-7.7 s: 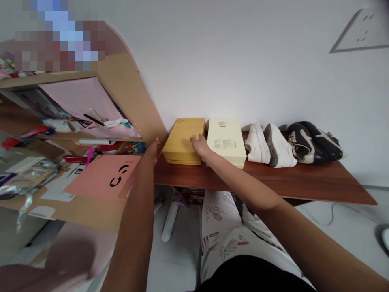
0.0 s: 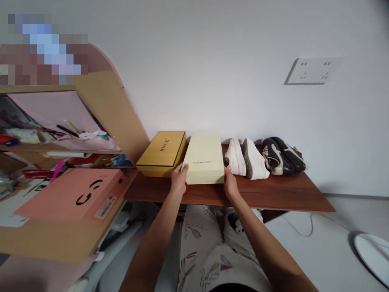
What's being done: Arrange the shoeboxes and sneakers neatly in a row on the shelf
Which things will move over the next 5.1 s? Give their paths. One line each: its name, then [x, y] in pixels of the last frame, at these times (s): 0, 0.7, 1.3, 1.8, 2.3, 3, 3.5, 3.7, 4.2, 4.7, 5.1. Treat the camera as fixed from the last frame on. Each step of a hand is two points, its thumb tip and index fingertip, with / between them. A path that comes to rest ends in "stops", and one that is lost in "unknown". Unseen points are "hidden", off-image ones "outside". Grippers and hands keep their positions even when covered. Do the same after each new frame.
white sneaker: [255, 160] [255, 160] [255, 160] [254, 157] [255, 154] [250, 155] stops
left hand: [188, 164]/[187, 162] [187, 162]/[186, 159] [205, 165]/[197, 154] [243, 170]/[229, 163] [247, 167]/[239, 158] [242, 170]/[241, 160] [241, 168]/[239, 160] [258, 166]/[256, 157] [287, 171]/[279, 167] [284, 172]/[281, 166] [283, 173]/[281, 168]

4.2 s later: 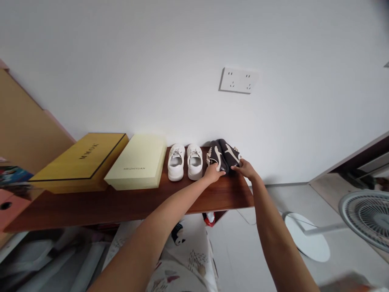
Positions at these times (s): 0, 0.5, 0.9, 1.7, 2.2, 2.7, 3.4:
black sneaker with beige stripe: [231, 155] [231, 155] [230, 156] [228, 163] stops
left hand: [225, 174]/[220, 171] [223, 175]/[222, 170] [223, 176]/[222, 171] [169, 232]/[175, 233] [155, 255]/[153, 262] [54, 176]/[54, 184] [93, 198]/[92, 198]
right hand: [231, 168]/[235, 165] [232, 170]/[233, 164] [229, 172]/[229, 166] [211, 193]/[211, 189] [149, 233]/[155, 246] [141, 173]/[142, 179] [127, 195]/[125, 195]

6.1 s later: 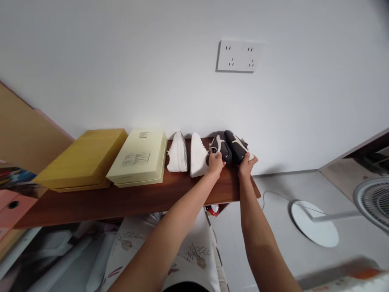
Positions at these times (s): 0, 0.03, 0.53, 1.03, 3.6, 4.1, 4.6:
yellow shoebox: [84, 158] [84, 158] [84, 158] [84, 158] [79, 160] [68, 161] [71, 160]
left hand: [217, 153]/[218, 155] [217, 155]/[218, 155] [207, 206]/[210, 193] [149, 233]/[154, 236] [43, 166]/[59, 165] [16, 165]/[28, 166] [26, 166]/[50, 167]
right hand: [249, 155]/[250, 154] [248, 155]/[250, 154] [251, 159]/[254, 156] [251, 172]/[255, 167] [93, 167]/[103, 169] [72, 166]/[87, 162] [56, 166]/[89, 157]

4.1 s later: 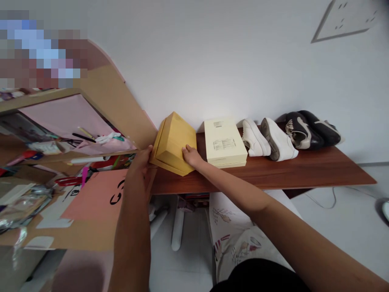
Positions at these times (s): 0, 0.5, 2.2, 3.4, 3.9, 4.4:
left hand: [153, 147]/[156, 148] [158, 147]/[165, 150] [154, 154]/[152, 155] [203, 147]/[200, 144] unknown
right hand: [182, 148]/[184, 146] [181, 146]/[189, 141] [187, 158]/[188, 151] [240, 150]/[236, 147] unknown

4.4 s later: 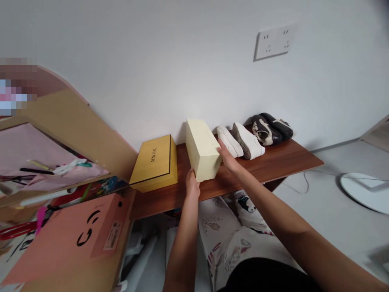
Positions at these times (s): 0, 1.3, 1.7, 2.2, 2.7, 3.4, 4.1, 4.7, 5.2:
left hand: [192, 168]/[195, 167] [184, 163]/[180, 161] [221, 174]/[209, 164] [239, 154]/[224, 149] [240, 156]/[236, 146] [235, 157]/[234, 146] [270, 146]/[267, 134] [275, 145]/[271, 137] [275, 145]/[271, 138]

